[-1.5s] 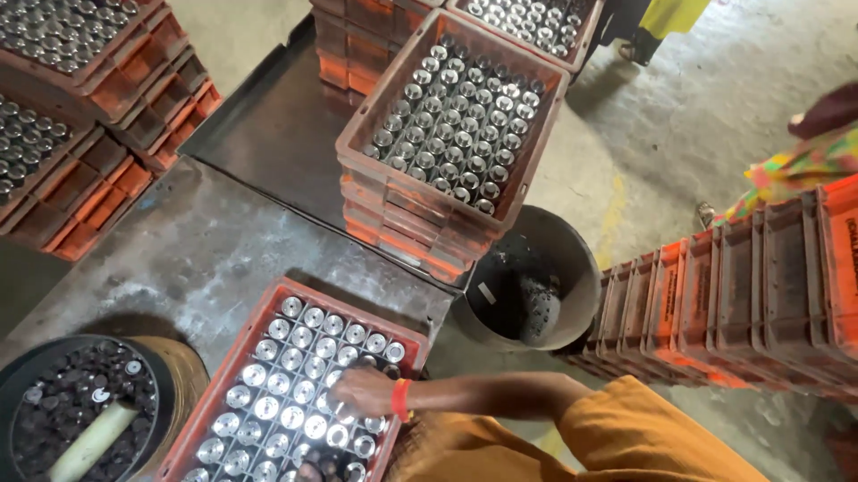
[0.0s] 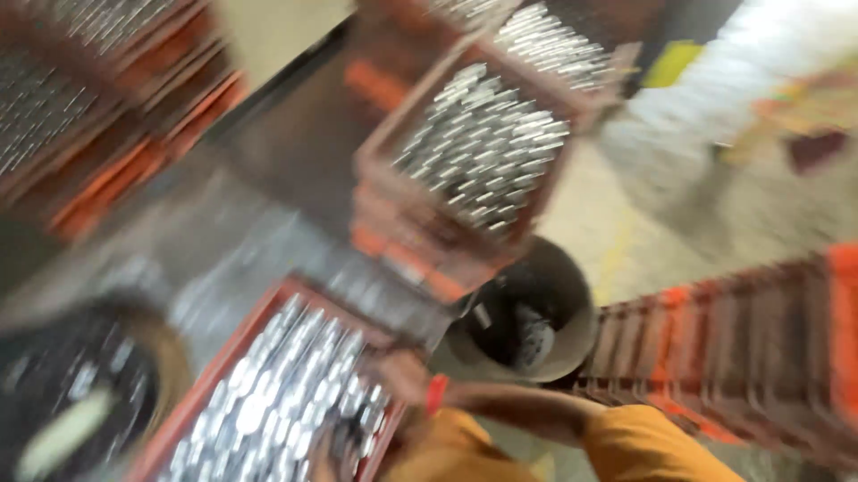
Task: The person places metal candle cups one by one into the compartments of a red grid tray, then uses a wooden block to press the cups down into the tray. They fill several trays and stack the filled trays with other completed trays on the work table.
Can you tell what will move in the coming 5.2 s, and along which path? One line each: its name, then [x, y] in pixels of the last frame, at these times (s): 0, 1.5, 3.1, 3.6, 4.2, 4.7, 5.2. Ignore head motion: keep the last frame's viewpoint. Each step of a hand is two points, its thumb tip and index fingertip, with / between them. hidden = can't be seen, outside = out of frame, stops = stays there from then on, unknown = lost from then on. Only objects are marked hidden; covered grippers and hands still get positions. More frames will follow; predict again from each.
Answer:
handful of small dark caps: [345, 442] [321, 471] hidden hidden hidden [307, 469] outside
left hand: [341, 404]/[345, 397] [309, 454]/[312, 446] unknown
right hand: [370, 384]/[363, 373] [371, 353]/[373, 341] [427, 366]/[424, 349] [432, 364]/[429, 349] [388, 378]/[383, 363] [291, 474]/[287, 464] outside/[260, 474]

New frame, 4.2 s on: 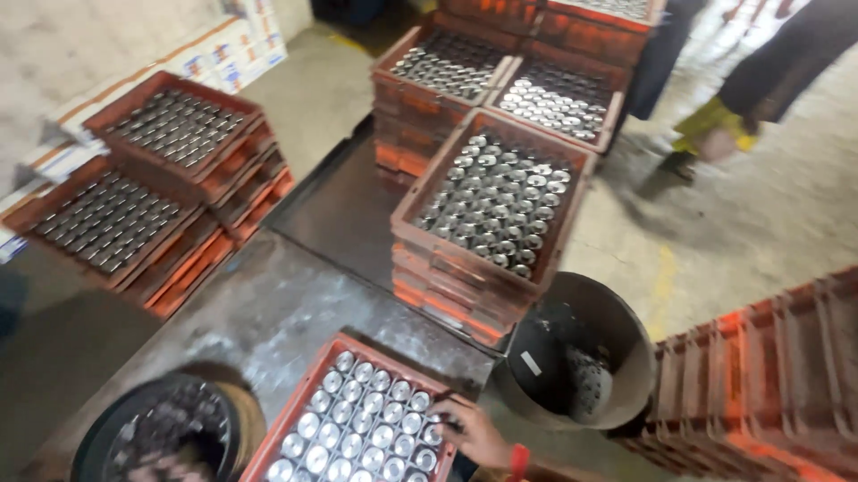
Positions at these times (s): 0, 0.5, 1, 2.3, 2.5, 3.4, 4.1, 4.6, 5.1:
left hand: [199, 417]/[194, 419] outside outside outside outside outside outside outside outside
right hand: [439, 429]/[432, 414] outside outside outside outside outside outside outside outside

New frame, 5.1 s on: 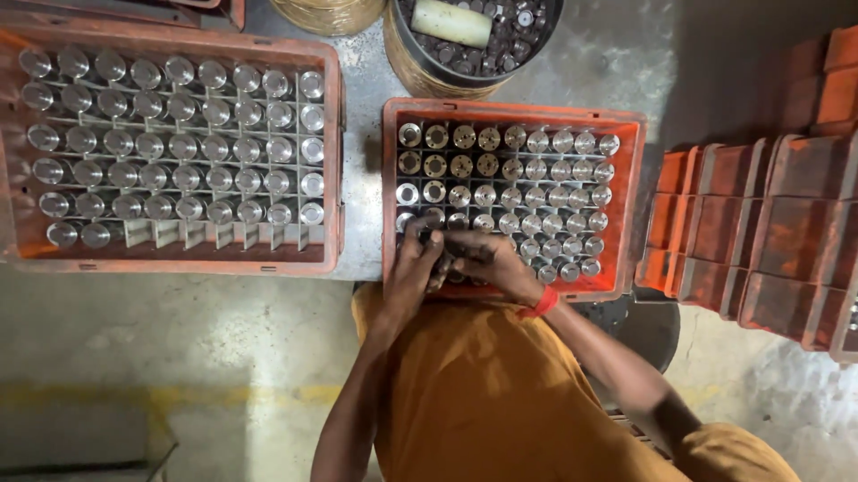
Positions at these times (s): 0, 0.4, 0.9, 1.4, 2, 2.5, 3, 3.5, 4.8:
handful of small dark caps: [436, 261] [430, 252] [430, 245] [431, 248] [431, 246] [425, 249] [429, 256] [456, 261] [443, 248]
left hand: [439, 237]/[440, 222] [424, 227]/[440, 228] [425, 222]/[432, 210] [422, 220]/[435, 219] [419, 215]/[429, 221] [418, 219]/[429, 220] [422, 234]/[433, 236] [457, 237]/[468, 230] [414, 227]/[444, 218]
right hand: [457, 261]/[448, 230] [469, 222]/[470, 210] [455, 204]/[453, 194] [461, 158]/[459, 152] [470, 169]/[474, 155] [459, 180]/[457, 166] [485, 227]/[488, 218] [481, 233]/[477, 221] [486, 158]/[489, 153]

